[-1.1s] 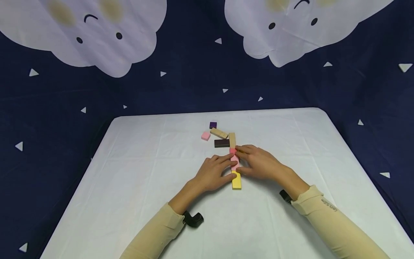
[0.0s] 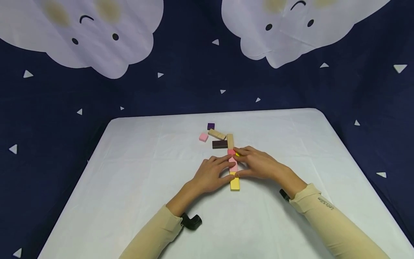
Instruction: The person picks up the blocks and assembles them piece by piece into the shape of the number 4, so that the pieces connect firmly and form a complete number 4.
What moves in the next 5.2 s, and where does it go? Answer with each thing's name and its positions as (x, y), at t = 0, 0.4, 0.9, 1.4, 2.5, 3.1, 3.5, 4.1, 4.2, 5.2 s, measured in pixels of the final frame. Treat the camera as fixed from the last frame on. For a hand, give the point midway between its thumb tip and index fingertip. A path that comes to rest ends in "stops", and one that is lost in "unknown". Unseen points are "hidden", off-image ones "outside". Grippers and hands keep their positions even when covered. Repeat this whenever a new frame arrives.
dark brown rectangular block: (220, 145) (220, 145) (220, 145) (220, 145) (220, 144) (219, 144) (218, 144) (217, 149) (217, 150) (220, 154)
left hand: (236, 171) (235, 171) (234, 163) (215, 147) (216, 144) (215, 144) (215, 144) (213, 149) (213, 149) (216, 155)

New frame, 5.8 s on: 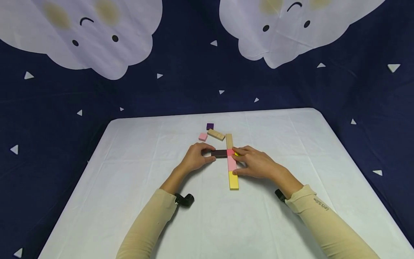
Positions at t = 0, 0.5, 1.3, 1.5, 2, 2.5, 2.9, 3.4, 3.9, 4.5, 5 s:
small pink square block: (203, 137) (203, 137) (203, 137) (203, 137) (203, 137) (203, 138) (203, 142) (204, 147) (204, 152) stops
left hand: (216, 155) (214, 151) (203, 138) (203, 137) (204, 136) (205, 138) (205, 142) (206, 148) (206, 153) stops

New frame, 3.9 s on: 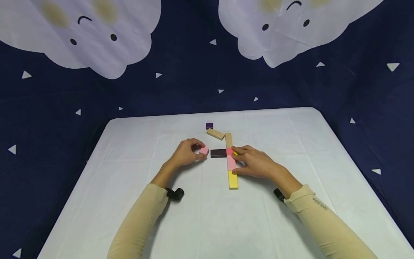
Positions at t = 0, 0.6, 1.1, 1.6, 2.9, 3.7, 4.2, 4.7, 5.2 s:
left hand: (205, 152) (207, 155) (207, 155) (207, 155) (209, 136) (214, 134) (216, 136) (214, 136) (212, 138)

